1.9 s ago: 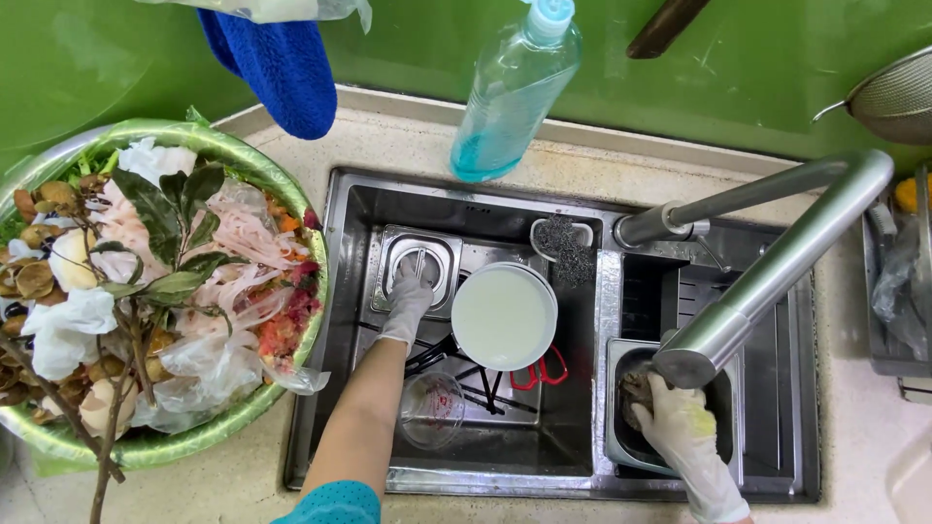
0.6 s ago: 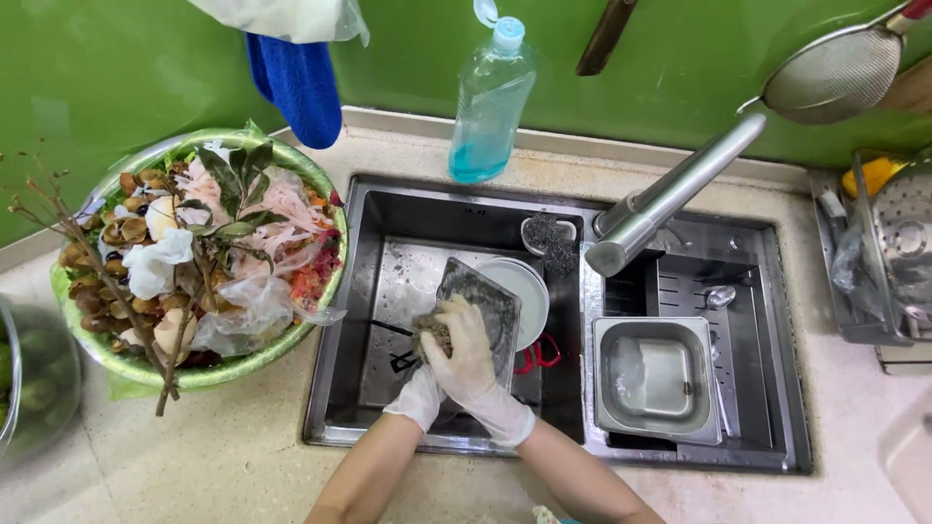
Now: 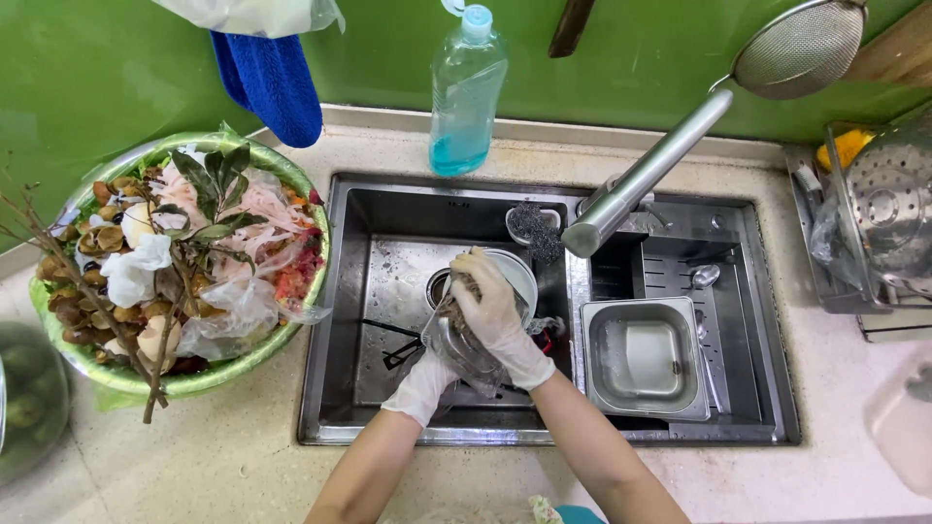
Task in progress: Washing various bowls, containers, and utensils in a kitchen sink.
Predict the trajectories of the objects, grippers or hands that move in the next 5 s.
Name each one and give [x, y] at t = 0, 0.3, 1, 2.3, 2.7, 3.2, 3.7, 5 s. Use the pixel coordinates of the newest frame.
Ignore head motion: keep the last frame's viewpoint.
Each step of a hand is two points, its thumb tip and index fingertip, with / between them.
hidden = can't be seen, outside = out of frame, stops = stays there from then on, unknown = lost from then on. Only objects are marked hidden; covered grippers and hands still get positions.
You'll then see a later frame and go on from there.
square steel lid: [463, 338] [439, 276] [482, 308] [437, 270] [397, 253] [402, 270] [407, 287] [407, 287]
brown scrubbing cloth: [463, 287] [464, 312] [495, 290] [448, 318] [564, 344] [612, 335] [594, 356] [489, 325]
clear glass with red pattern: [427, 389] [427, 389] [427, 389] [427, 389] [427, 389] [413, 384] [403, 381] [474, 292]
left hand: [451, 280]/[470, 272] [442, 283]/[466, 281] [458, 348]/[464, 311] [425, 302]/[424, 282] [371, 259]/[370, 258] unknown
right hand: [459, 288]/[457, 269] [443, 328]/[476, 283] [491, 288]/[492, 279] [443, 315]/[445, 311] [575, 338]/[568, 333] [601, 344]/[624, 318] [591, 353]/[586, 338] [515, 310]/[485, 298]

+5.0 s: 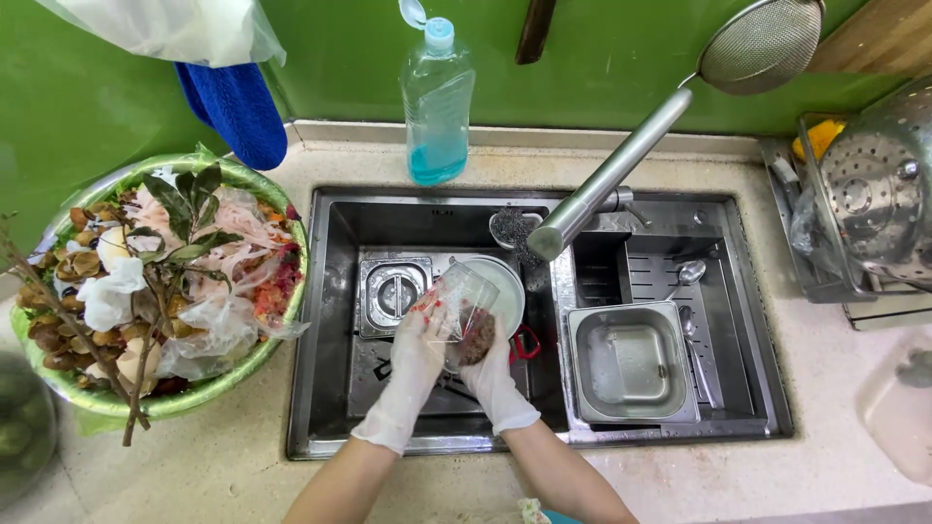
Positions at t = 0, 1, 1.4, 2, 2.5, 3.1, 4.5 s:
brown scrubbing cloth: [475, 333] [509, 306] [501, 324] [457, 312] [459, 317] [528, 325] [478, 299]
clear glass with red pattern: [454, 303] [462, 323] [411, 314] [414, 340] [433, 312] [379, 263] [371, 253]
pale blue bowl: [495, 291] [495, 291] [495, 291] [495, 291] [495, 291] [495, 291] [455, 315]
left hand: [422, 307]/[436, 295] [438, 355]/[424, 326] [373, 287]/[402, 278] [406, 293]/[433, 290] [444, 315]/[462, 303] [358, 274]/[392, 284] [426, 351]/[444, 318]
right hand: [500, 316]/[470, 306] [493, 305]/[506, 292] [487, 314]/[497, 304] [460, 308]/[451, 285] [431, 324]/[436, 293] [547, 306]/[527, 298] [488, 314]/[484, 287]

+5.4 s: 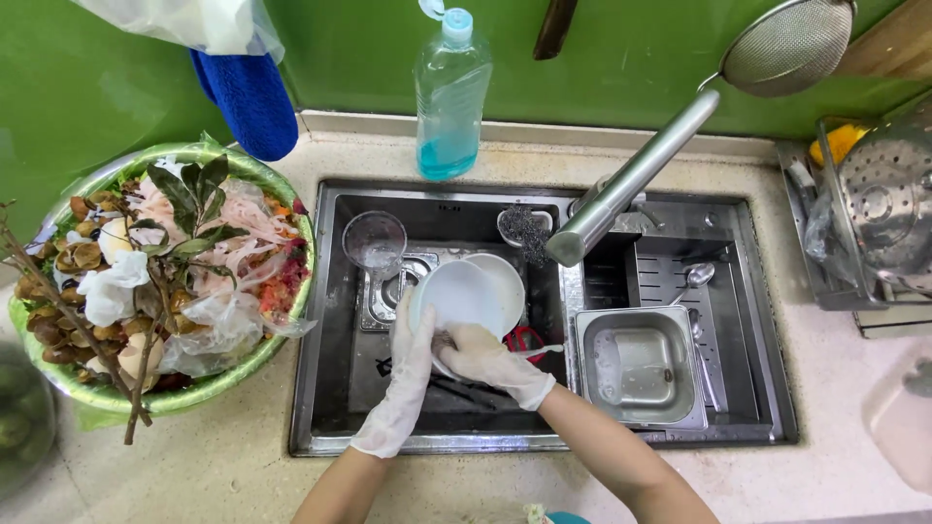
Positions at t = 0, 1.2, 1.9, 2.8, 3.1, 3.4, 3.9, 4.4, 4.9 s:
brown scrubbing cloth: [443, 344] [467, 301] [466, 316] [442, 374] [553, 336] [623, 324] [604, 349] [468, 284] [451, 325]
pale blue bowl: [457, 309] [443, 290] [413, 285] [384, 335] [385, 352] [377, 349] stops
white bowl with red flower: [499, 288] [499, 288] [499, 288] [499, 288] [499, 288] [497, 274] [499, 271] [470, 283] [481, 317]
left hand: [432, 308]/[414, 285] [437, 335]/[445, 318] [434, 326]/[440, 317] [396, 378]/[400, 373] [372, 399]/[381, 385] [461, 315]/[457, 312] [454, 291]/[453, 268] [424, 307]/[435, 290] [434, 304]/[428, 284]
right hand: [440, 349]/[438, 338] [414, 335]/[413, 302] [472, 295]/[456, 288] [439, 374]/[434, 372] [562, 322]/[550, 317] [607, 326]/[630, 303] [610, 351]/[596, 326] [471, 302]/[472, 280] [438, 335]/[438, 308]

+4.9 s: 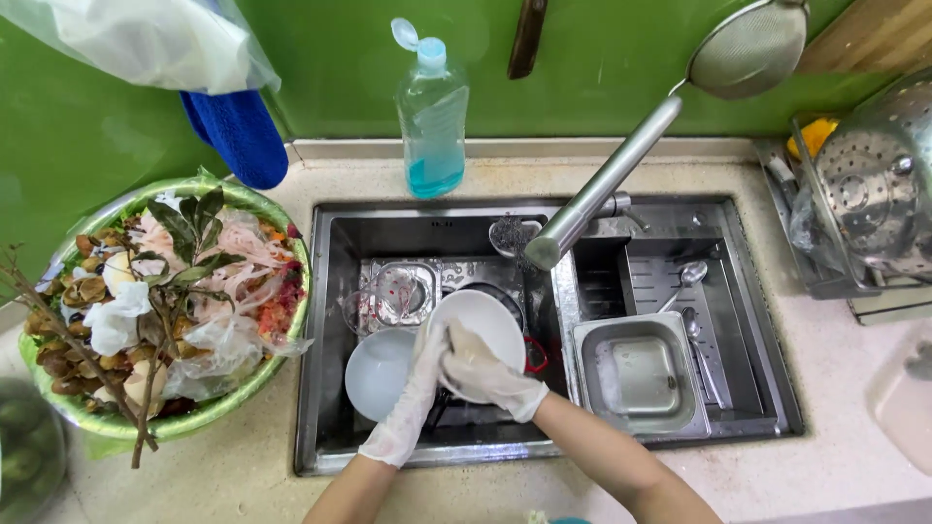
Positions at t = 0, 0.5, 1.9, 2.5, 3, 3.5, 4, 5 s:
brown scrubbing cloth: [457, 344] [476, 319] [472, 288] [491, 335] [502, 365] [642, 363] [629, 363] [629, 363]
white bowl with red flower: [479, 341] [472, 331] [480, 360] [449, 314] [411, 371] [393, 377] stops
bunch of black chopsticks: [473, 374] [473, 374] [473, 374] [473, 374] [473, 374] [473, 374] [473, 374] [457, 298]
left hand: [439, 323]/[433, 303] [464, 334]/[436, 303] [460, 357]/[467, 352] [477, 350]/[475, 333] [419, 393]/[421, 382] [394, 429]/[396, 426] [477, 370]/[471, 342] [442, 351]/[452, 335]
right hand: [445, 354]/[443, 327] [470, 332]/[479, 319] [459, 311]/[454, 300] [494, 301]/[472, 303] [516, 330]/[490, 343] [679, 342]/[650, 331] [521, 401]/[519, 401] [495, 380]/[494, 381]

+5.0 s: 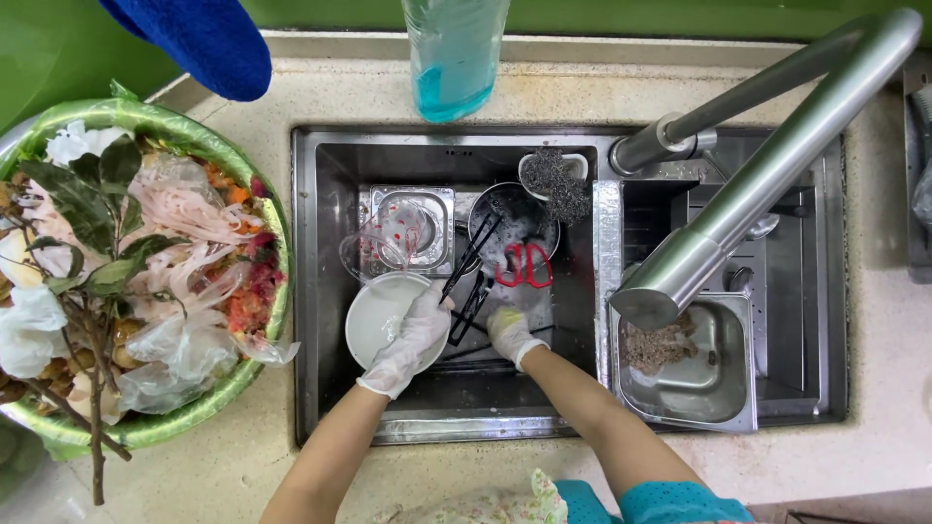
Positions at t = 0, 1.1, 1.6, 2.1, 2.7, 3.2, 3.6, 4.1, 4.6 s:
bunch of black chopsticks: [465, 269] [513, 391] outside outside outside [490, 477] [535, 489] outside [591, 466]
left hand: [441, 305]/[452, 286] [491, 315]/[495, 295] [486, 344]/[486, 339] [520, 369]/[517, 320] [557, 356]/[552, 357] [467, 295]/[473, 295] [491, 302]/[500, 295] [496, 364]/[506, 355] [494, 287]/[495, 289]
right hand: [495, 325]/[494, 324] [566, 343]/[564, 335] [587, 356]/[577, 323] [560, 354]/[546, 323] [592, 345]/[575, 330] [582, 335]/[587, 333] [502, 358]/[504, 336] [632, 216]/[636, 219] [595, 371]/[589, 357]

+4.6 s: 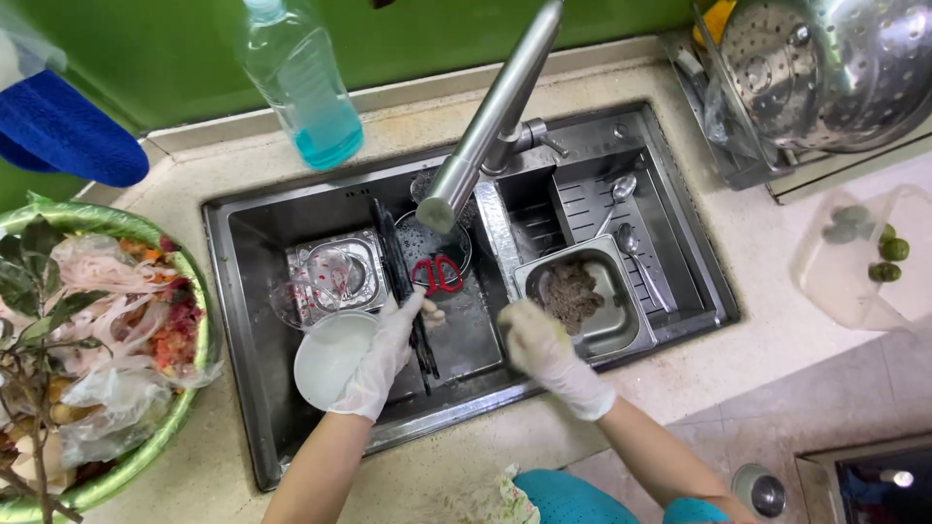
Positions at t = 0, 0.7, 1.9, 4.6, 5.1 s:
brown scrubbing cloth: [569, 294] [445, 312] [398, 333] [419, 362] [453, 350]
bunch of black chopsticks: [406, 294] [454, 288] [361, 325] hidden [367, 367]
left hand: [418, 289]/[421, 293] [456, 332]/[455, 320] [362, 375]/[363, 374] unknown
right hand: [516, 329]/[506, 318] [442, 319]/[450, 298] [400, 297]/[399, 301] [424, 364]/[418, 351] [477, 362]/[459, 337]

